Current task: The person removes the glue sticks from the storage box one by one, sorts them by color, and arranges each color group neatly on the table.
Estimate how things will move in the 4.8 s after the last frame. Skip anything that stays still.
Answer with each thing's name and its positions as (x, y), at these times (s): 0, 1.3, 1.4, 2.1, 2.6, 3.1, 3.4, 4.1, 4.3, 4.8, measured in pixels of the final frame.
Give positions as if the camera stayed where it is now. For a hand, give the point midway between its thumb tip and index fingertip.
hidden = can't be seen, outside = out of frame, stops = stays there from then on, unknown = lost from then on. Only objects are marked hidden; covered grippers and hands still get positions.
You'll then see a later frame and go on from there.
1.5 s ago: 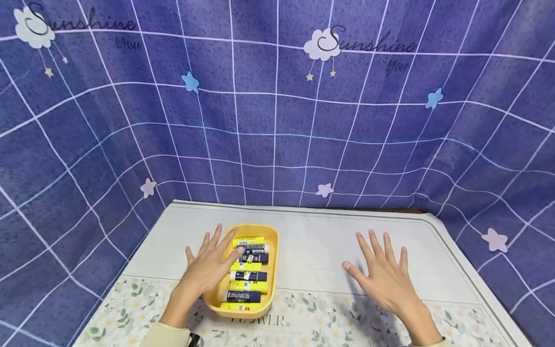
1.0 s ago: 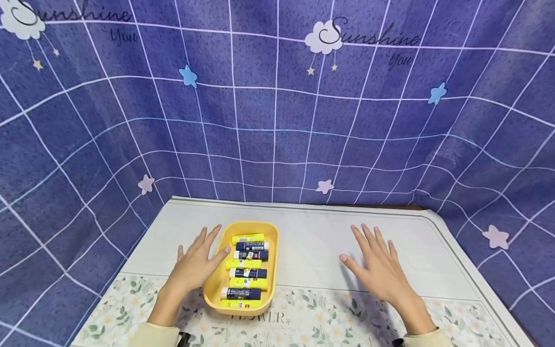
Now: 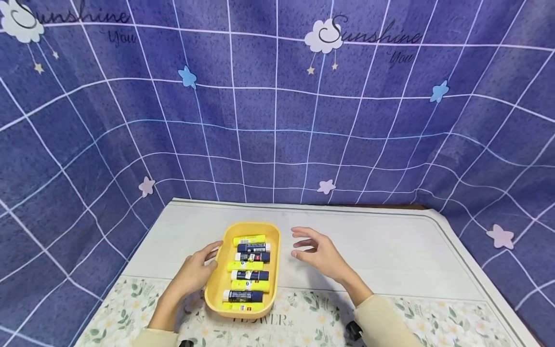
yellow glue stick: (245, 266) (245, 266) (245, 266) (239, 264) (268, 225) (297, 222) (301, 235) stops
right hand: (286, 240) (233, 259) (232, 260) (231, 263) (257, 220) (291, 215) (295, 229) (295, 235) (296, 228) (280, 213)

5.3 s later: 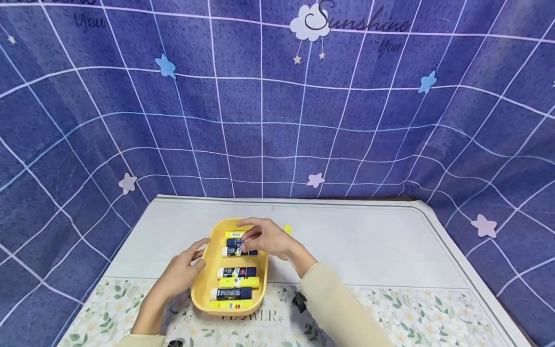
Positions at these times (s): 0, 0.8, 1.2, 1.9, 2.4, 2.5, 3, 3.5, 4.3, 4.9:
navy glue stick with white end: (237, 272) (237, 272) (237, 272) (235, 270) (241, 255) (249, 252) (282, 256) (290, 284) (289, 291) (293, 294)
right hand: (232, 237) (221, 261) (222, 269) (221, 267) (229, 248) (237, 243) (275, 242) (284, 271) (284, 276) (262, 247)

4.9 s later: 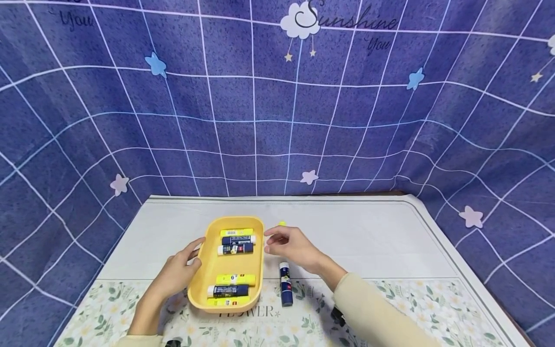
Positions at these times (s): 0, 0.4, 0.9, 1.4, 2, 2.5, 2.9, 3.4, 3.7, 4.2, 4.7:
yellow glue stick: (235, 280) (235, 280) (235, 280) (236, 280) (235, 262) (271, 223) (300, 227) (305, 235) stops
right hand: (258, 244) (224, 263) (217, 276) (221, 280) (217, 255) (260, 211) (293, 216) (297, 226) (297, 226) (305, 212) (260, 209)

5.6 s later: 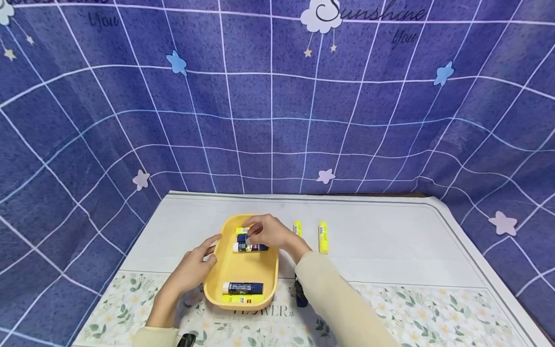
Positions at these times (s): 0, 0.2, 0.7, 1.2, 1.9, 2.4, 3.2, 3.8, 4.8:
navy glue stick with white end: (251, 248) (248, 248) (248, 251) (245, 253) (286, 228) (322, 262) (323, 283) (326, 279) (326, 279)
right hand: (238, 235) (237, 240) (238, 248) (233, 249) (274, 220) (313, 254) (316, 276) (306, 241) (231, 266)

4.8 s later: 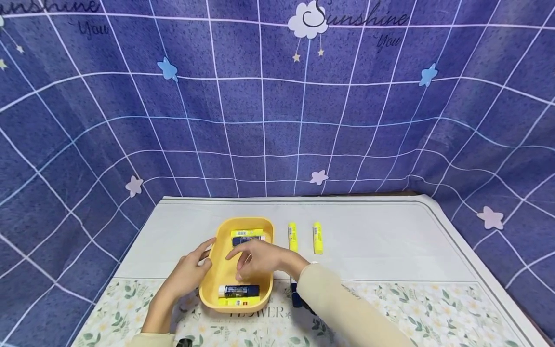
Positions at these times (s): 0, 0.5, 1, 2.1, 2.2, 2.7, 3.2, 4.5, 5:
navy glue stick with white end: (238, 291) (238, 291) (238, 292) (254, 235) (263, 231) (307, 238) (339, 265) (335, 276) (335, 276)
right hand: (226, 269) (223, 285) (225, 292) (246, 226) (255, 222) (303, 228) (336, 256) (338, 242) (277, 235)

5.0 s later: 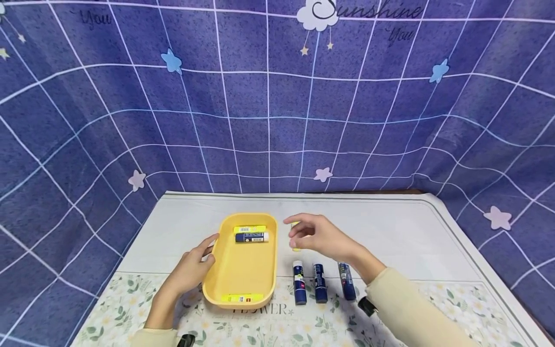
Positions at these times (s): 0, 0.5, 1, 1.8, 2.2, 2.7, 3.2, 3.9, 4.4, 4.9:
yellow glue stick: (243, 298) (243, 298) (243, 298) (237, 299) (238, 288) (243, 256) (284, 214) (332, 216) (342, 234) (342, 235)
right hand: (281, 233) (237, 263) (232, 282) (229, 298) (226, 283) (233, 249) (278, 206) (328, 209) (337, 227) (336, 228)

